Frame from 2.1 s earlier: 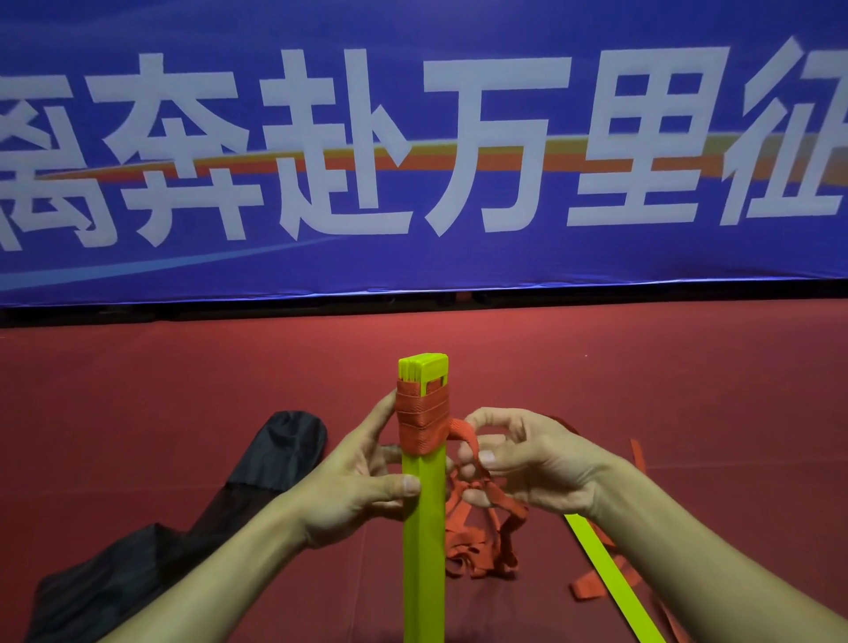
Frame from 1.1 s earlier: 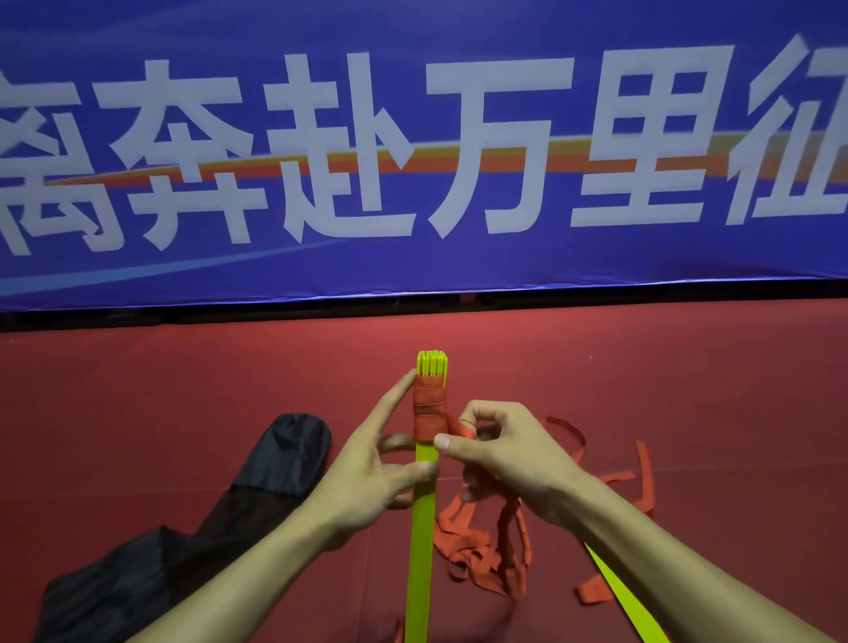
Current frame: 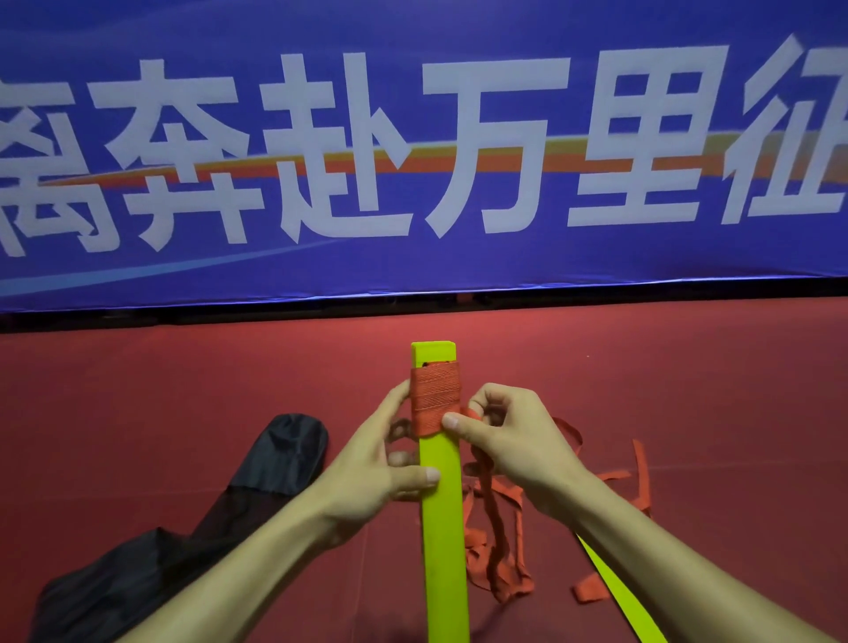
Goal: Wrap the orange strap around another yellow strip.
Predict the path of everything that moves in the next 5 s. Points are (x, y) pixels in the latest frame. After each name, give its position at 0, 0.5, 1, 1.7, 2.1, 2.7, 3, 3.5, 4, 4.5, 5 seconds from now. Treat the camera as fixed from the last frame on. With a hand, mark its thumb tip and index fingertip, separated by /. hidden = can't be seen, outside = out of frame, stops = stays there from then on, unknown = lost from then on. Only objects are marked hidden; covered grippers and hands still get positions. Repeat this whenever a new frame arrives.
bundle of yellow strips: (444, 524) (443, 530) (424, 523) (423, 501) (414, 445) (419, 459) (423, 461) (436, 478) (423, 473) (426, 477) (410, 482)
orange strap: (486, 488) (488, 490) (489, 488) (498, 467) (475, 424) (484, 453) (458, 440) (488, 454) (474, 452) (473, 454) (481, 447)
left hand: (443, 476)/(434, 381) (442, 480)/(425, 383) (427, 473)/(408, 382) (450, 432)/(416, 345) (431, 363)/(403, 283) (439, 378)/(413, 304) (446, 383)/(422, 305) (453, 420)/(422, 317) (447, 415)/(439, 340) (439, 442)/(420, 334) (429, 447)/(409, 344)
right hand: (441, 414)/(473, 425) (438, 426)/(463, 433) (453, 419)/(449, 423) (459, 407)/(467, 406) (423, 335)/(451, 339) (416, 346)/(450, 364) (415, 351)/(467, 375) (435, 360)/(476, 379) (432, 367)/(470, 383) (435, 367)/(431, 379) (459, 376)/(462, 381)

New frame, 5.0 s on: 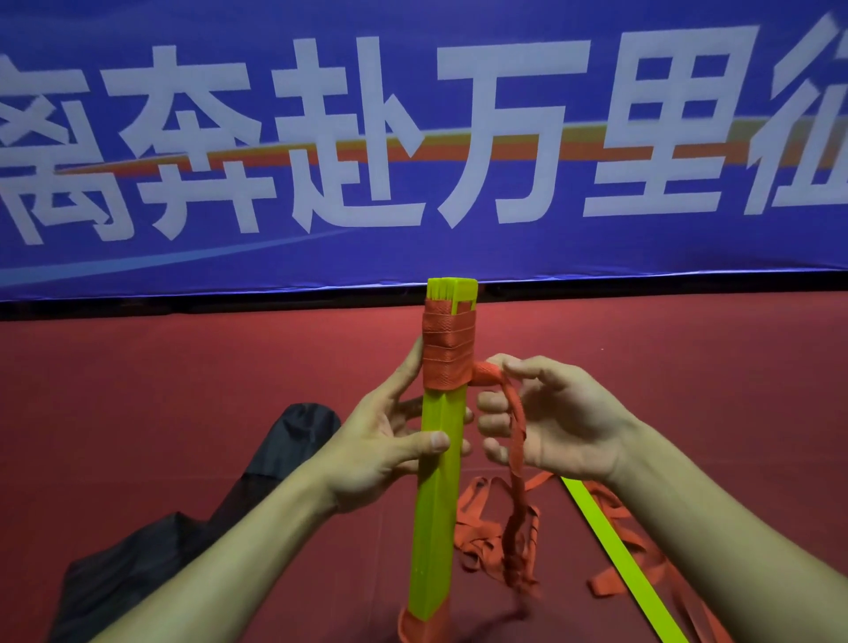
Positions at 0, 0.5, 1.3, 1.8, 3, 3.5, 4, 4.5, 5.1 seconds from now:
bundle of yellow strips: (439, 477) (436, 481) (443, 475) (439, 479) (433, 474) (441, 475) (444, 478) (460, 478) (437, 477)
orange strap: (517, 444) (528, 454) (531, 473) (506, 461) (531, 465) (528, 464) (509, 468) (528, 469) (537, 463)
left hand: (458, 442)/(436, 336) (464, 448)/(438, 343) (469, 426)/(434, 320) (484, 430)/(457, 354) (449, 428)/(429, 332) (477, 431)/(440, 322) (470, 428)/(453, 359) (471, 438)/(438, 331) (448, 431)/(426, 337)
right hand: (494, 370)/(495, 375) (486, 394)/(507, 391) (445, 370)/(505, 393) (457, 362)/(504, 390) (476, 399)/(515, 398) (454, 373)/(503, 391) (450, 379)/(500, 401) (464, 363)/(509, 389) (478, 384)/(511, 392)

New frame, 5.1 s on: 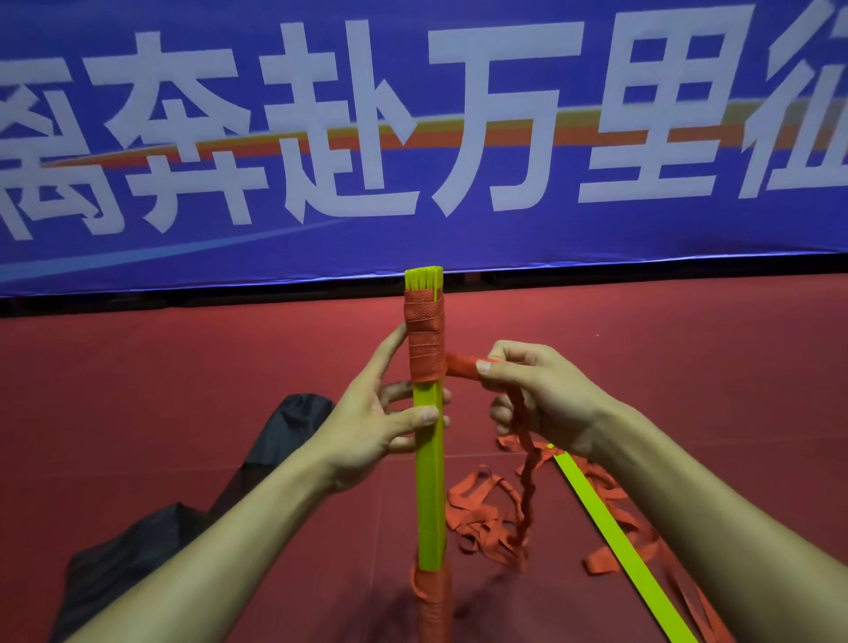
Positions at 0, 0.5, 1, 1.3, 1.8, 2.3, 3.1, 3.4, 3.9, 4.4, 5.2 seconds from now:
orange strap: (527, 443) (517, 455) (511, 453) (519, 447) (492, 442) (508, 439) (504, 446) (494, 443) (510, 441) (498, 441) (496, 441)
left hand: (440, 414)/(417, 322) (454, 399)/(423, 309) (467, 400)/(436, 317) (450, 425)/(429, 308) (446, 416)/(418, 307) (443, 403)/(412, 304) (469, 415)/(451, 351) (453, 413)/(443, 337) (449, 426)/(427, 312) (442, 421)/(420, 315) (460, 413)/(440, 311)
right hand: (469, 367)/(501, 374) (441, 359)/(505, 381) (438, 356)/(498, 376) (455, 349)/(510, 371) (450, 360)/(479, 373) (457, 366)/(482, 374) (436, 361)/(489, 380) (441, 353)/(490, 374) (450, 348)/(493, 372) (466, 358)/(482, 369) (440, 368)/(487, 382)

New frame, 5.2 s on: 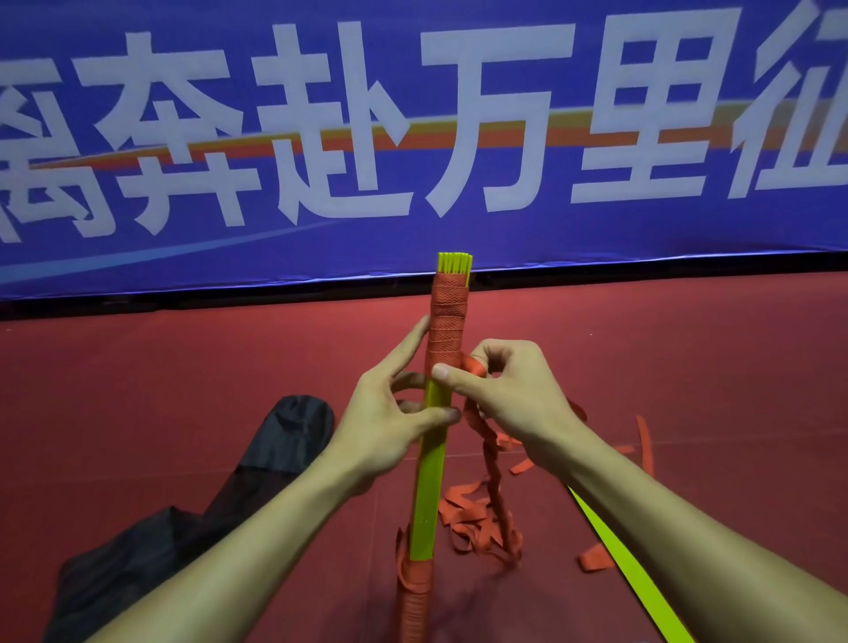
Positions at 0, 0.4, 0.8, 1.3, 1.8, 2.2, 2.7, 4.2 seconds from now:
orange strap: (489, 440) (506, 443) (491, 437) (492, 436) (508, 437) (520, 443) (499, 439) (503, 444)
left hand: (453, 413)/(432, 311) (464, 415)/(432, 319) (456, 414)/(426, 312) (457, 403)/(414, 300) (441, 423)/(423, 304) (446, 427)/(423, 312) (444, 422)/(424, 313) (468, 416)/(425, 322)
right hand: (433, 368)/(479, 382) (439, 362)/(496, 382) (446, 352)/(499, 377) (440, 357)/(483, 373) (446, 356)/(484, 366) (444, 364)/(456, 374) (472, 367)/(479, 369) (431, 362)/(486, 383)

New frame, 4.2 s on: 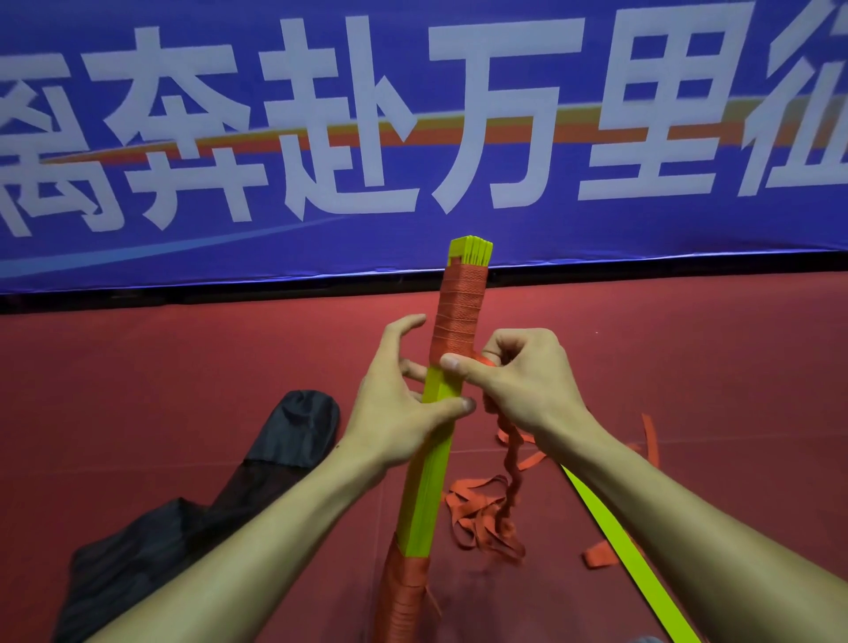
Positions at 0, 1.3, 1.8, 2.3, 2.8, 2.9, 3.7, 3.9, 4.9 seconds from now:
orange strap: (513, 437) (508, 433) (507, 434) (505, 439) (510, 438) (512, 437) (513, 436) (509, 435) (485, 431)
left hand: (478, 410)/(435, 316) (449, 414)/(437, 322) (453, 412)/(431, 308) (441, 427)/(429, 329) (451, 425)/(428, 326) (456, 423)/(426, 323) (454, 414)/(426, 306) (449, 409)/(416, 305) (464, 402)/(431, 299)
right hand: (441, 356)/(496, 377) (455, 349)/(486, 367) (458, 345)/(477, 362) (464, 389)/(468, 378) (471, 390)/(466, 373) (467, 392)/(451, 375) (463, 367)/(496, 376) (473, 361)/(478, 368) (432, 358)/(488, 377)

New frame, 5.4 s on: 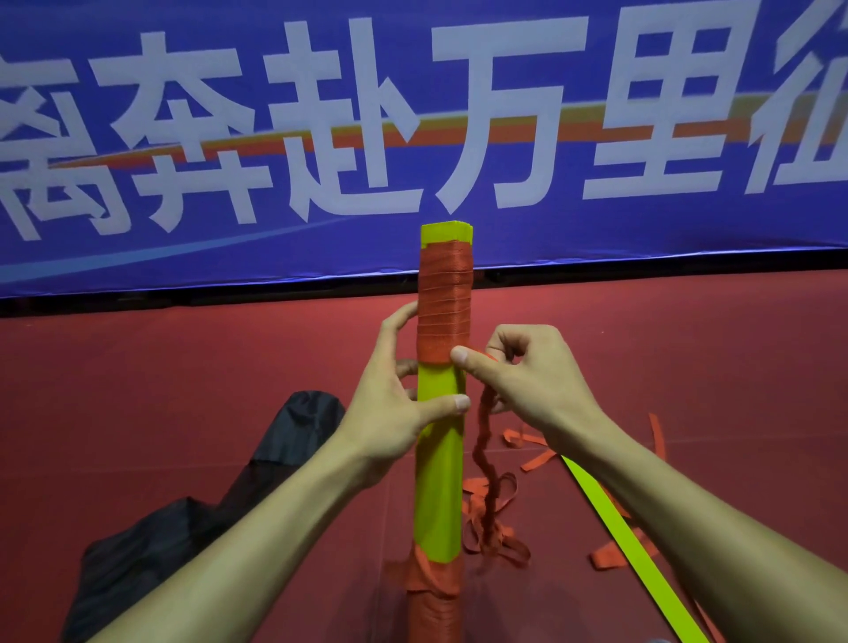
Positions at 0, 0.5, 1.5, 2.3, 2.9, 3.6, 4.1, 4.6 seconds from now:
orange strap: (484, 430) (523, 434) (518, 443) (518, 432) (521, 430) (521, 434) (528, 455) (513, 434)
left hand: (465, 407)/(430, 305) (455, 406)/(422, 304) (462, 403)/(440, 327) (457, 424)/(434, 302) (454, 412)/(433, 311) (456, 413)/(443, 321) (469, 402)/(441, 305) (456, 407)/(438, 310)
right hand: (451, 343)/(501, 372) (459, 365)/(481, 353) (448, 357)/(500, 375) (462, 350)/(506, 364) (500, 364)/(494, 362) (468, 377)/(490, 378) (443, 359)/(487, 370) (470, 372)/(479, 370)

